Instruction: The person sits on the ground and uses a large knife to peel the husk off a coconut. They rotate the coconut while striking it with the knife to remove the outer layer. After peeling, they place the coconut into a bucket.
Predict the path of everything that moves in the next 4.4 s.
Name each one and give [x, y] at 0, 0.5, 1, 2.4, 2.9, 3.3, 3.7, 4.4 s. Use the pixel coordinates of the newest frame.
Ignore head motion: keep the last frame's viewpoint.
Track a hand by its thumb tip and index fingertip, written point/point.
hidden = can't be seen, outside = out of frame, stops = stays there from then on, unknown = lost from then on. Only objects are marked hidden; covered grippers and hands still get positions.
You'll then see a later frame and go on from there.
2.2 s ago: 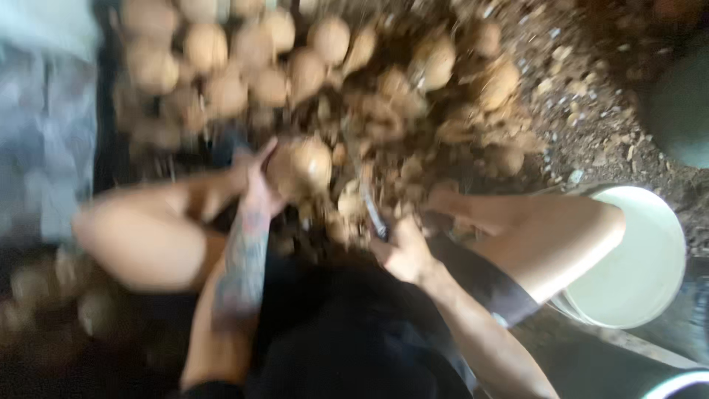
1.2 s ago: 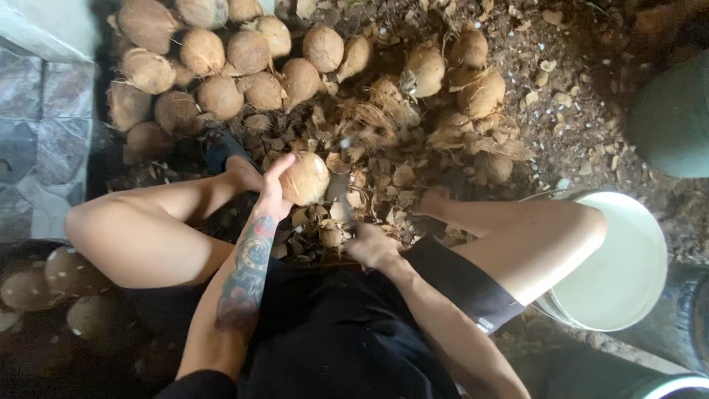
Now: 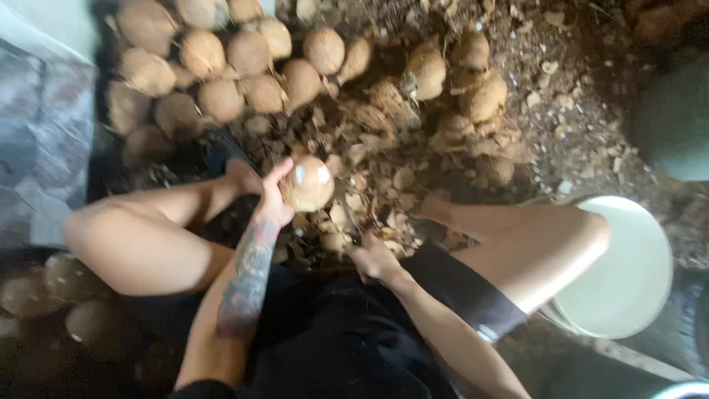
smooth coconut with white nicks: [307, 184] [300, 171] [305, 176] [306, 179] [303, 178] [305, 184] [296, 173] [295, 173]
large curved knife: [350, 219] [432, 250] [334, 204] [359, 222] [446, 266] [376, 200] [364, 204] [350, 182]
left hand: [288, 162]/[298, 163] [259, 160]/[297, 149] [286, 159]/[302, 162] [286, 158]/[303, 160] [291, 159]/[301, 164] [292, 157]/[302, 160] [269, 143]/[286, 140] [279, 147]/[290, 151]
right hand: [351, 254]/[365, 273] [369, 277]/[378, 282] [337, 252]/[352, 248] [355, 256]/[362, 256] [349, 257]/[346, 252] [364, 251]/[368, 250] [358, 242]/[366, 259] [354, 245]/[360, 247]

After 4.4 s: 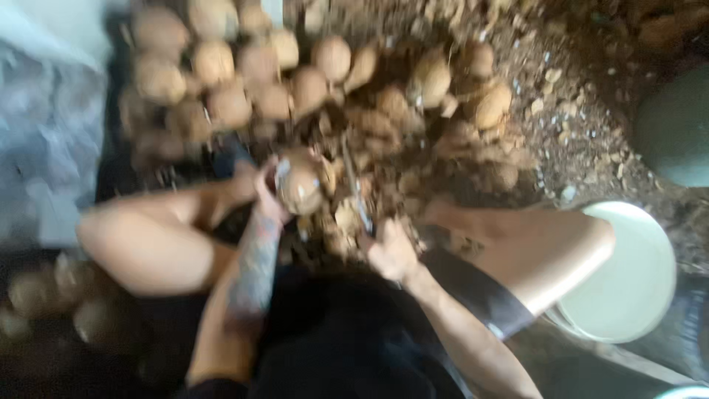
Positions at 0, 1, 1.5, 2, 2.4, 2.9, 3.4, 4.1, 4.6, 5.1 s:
smooth coconut with white nicks: [302, 182] [317, 192] [310, 185] [310, 184] [303, 181] [312, 183] [312, 195] [308, 189] stops
large curved knife: [357, 191] [388, 225] [437, 217] [376, 199] [370, 228] [346, 215] [439, 275] [341, 216] [407, 246] [425, 215]
left hand: [288, 156]/[297, 161] [304, 174]/[313, 180] [295, 170]/[303, 174] [287, 168]/[296, 169] [271, 170]/[288, 161] [299, 173]/[308, 174] [303, 176]/[308, 184] [299, 172]/[299, 172] [299, 175]/[313, 177] [283, 169]/[304, 169]
right hand: [361, 253]/[367, 254] [351, 260]/[354, 251] [372, 263]/[371, 262] [368, 248]/[364, 246] [361, 254]/[359, 265] [353, 257]/[354, 245] [364, 269]/[368, 262] [348, 263]/[354, 257] [365, 262]/[366, 256] [374, 265]/[372, 263]

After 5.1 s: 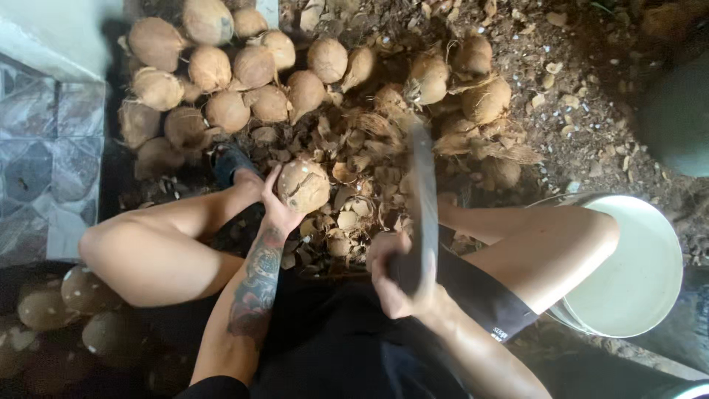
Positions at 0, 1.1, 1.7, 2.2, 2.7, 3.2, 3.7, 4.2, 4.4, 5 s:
smooth coconut with white nicks: [302, 186] [295, 166] [303, 180] [314, 180] [308, 187] [311, 191] [302, 187] [303, 182] [305, 191] [307, 184]
large curved knife: [422, 211] [380, 187] [365, 210] [365, 222] [344, 218] [432, 293] [384, 188] [352, 195] [409, 272] [450, 280]
left hand: [278, 166]/[300, 165] [256, 157]/[284, 151] [279, 165]/[294, 154] [290, 164]/[304, 163] [289, 167]/[304, 174] [298, 173]/[313, 177] [289, 165]/[302, 174] [284, 163]/[295, 169] [294, 169]/[303, 182] [290, 164]/[304, 170]
right hand: [372, 262]/[370, 260] [373, 238]/[371, 249] [364, 255]/[368, 266] [357, 256]/[363, 278] [361, 251]/[368, 252] [366, 273]/[379, 284] [371, 256]/[365, 249] [360, 255]/[358, 247] [364, 266]/[367, 259] [363, 263]/[368, 260]

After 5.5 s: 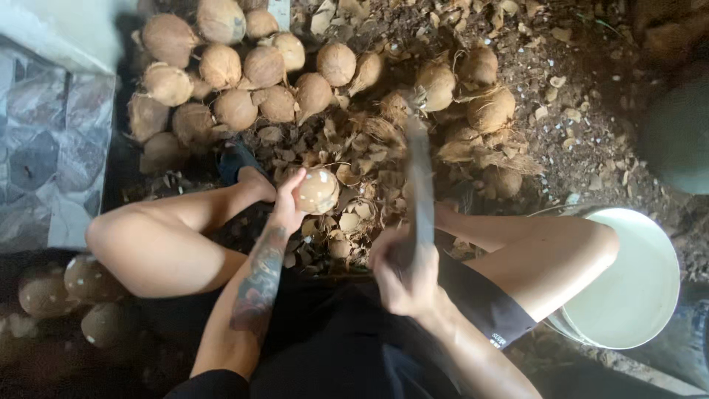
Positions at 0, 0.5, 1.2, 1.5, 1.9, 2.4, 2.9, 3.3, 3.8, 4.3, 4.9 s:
large curved knife: [419, 194] [375, 216] [402, 202] [374, 234] [464, 272] [392, 209] [369, 193] [361, 219] [366, 255] [396, 249] [417, 208]
left hand: [304, 176]/[310, 176] [298, 170]/[313, 174] [300, 167]/[320, 178] [295, 170]/[314, 176] [312, 179]/[324, 182] [307, 172]/[316, 178] [300, 175]/[313, 181] [312, 174]/[321, 183] [299, 172]/[316, 180] [298, 169]/[317, 176] [306, 178]/[321, 182]
right hand: [377, 256]/[374, 257] [374, 258]/[367, 250] [374, 261]/[372, 261] [373, 263]/[377, 268] [373, 286]/[378, 277] [371, 272]/[375, 275] [376, 262]/[381, 255] [364, 268]/[376, 289] [353, 267]/[351, 255] [372, 280]/[371, 278] [386, 276]/[385, 282]

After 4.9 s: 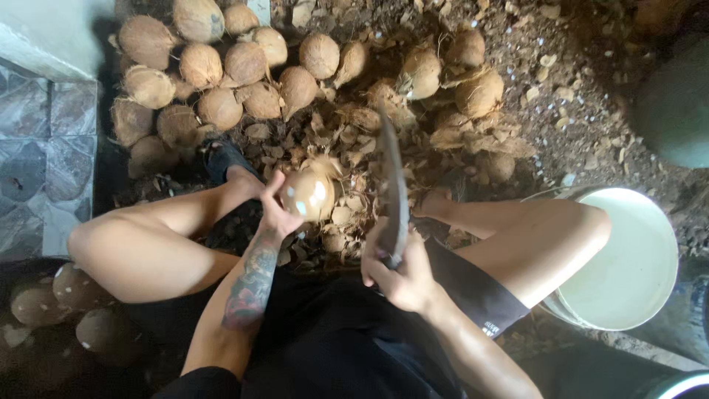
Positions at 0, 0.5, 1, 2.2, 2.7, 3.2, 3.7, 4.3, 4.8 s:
smooth coconut with white nicks: [307, 195] [299, 180] [300, 188] [304, 178] [302, 180] [305, 185] [301, 189] [305, 187] [299, 172]
large curved knife: [394, 194] [354, 217] [345, 226] [333, 204] [336, 207] [443, 286] [378, 198] [353, 203] [335, 199]
left hand: [288, 172]/[305, 175] [271, 166]/[287, 165] [285, 168]/[299, 171] [278, 163]/[304, 164] [288, 168]/[303, 165] [292, 168]/[307, 170] [285, 170]/[297, 166] [281, 163]/[300, 162] [280, 158]/[294, 165]
right hand: [368, 265]/[366, 271] [348, 254]/[349, 263] [344, 256]/[351, 260] [349, 260]/[353, 254] [351, 261]/[358, 263] [359, 262]/[363, 265] [357, 252]/[363, 259] [350, 257]/[354, 251] [349, 255]/[350, 237]

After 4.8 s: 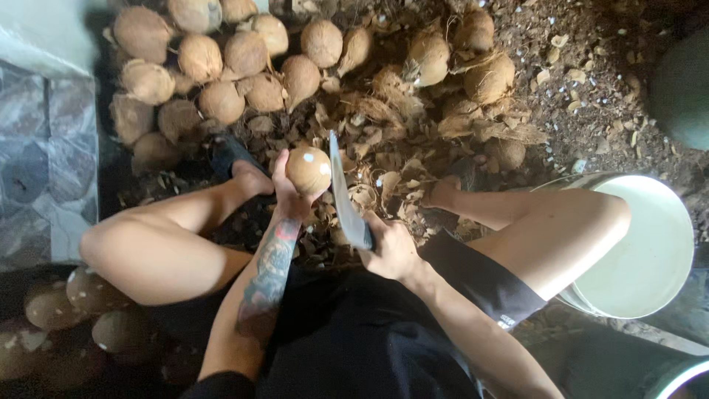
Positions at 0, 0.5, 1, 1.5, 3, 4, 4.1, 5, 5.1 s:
smooth coconut with white nicks: [307, 171] [310, 170] [323, 186] [320, 183] [132, 156] hidden hidden hidden hidden
large curved knife: [346, 199] [357, 174] [374, 157] [365, 149] hidden [360, 164] stops
fibrous coconut with a pale patch: [427, 60] [427, 60] [427, 60] [427, 60] [427, 60] [427, 60] [427, 60] [413, 76] [385, 94]
left hand: [287, 158]/[301, 163] [285, 155]/[298, 155] [305, 168]/[317, 172] [293, 167]/[307, 174] [24, 164]/[111, 151] [321, 132]/[324, 128] [322, 135]/[319, 130] [298, 133]/[296, 113] [302, 138]/[303, 107]
right hand: [362, 256]/[362, 237] [359, 223]/[366, 209] [370, 194]/[383, 182] [354, 172]/[361, 173] [174, 170]/[166, 138] [433, 127]/[430, 128] [416, 133]/[422, 125] [392, 98]/[394, 104] [393, 90]/[394, 100]

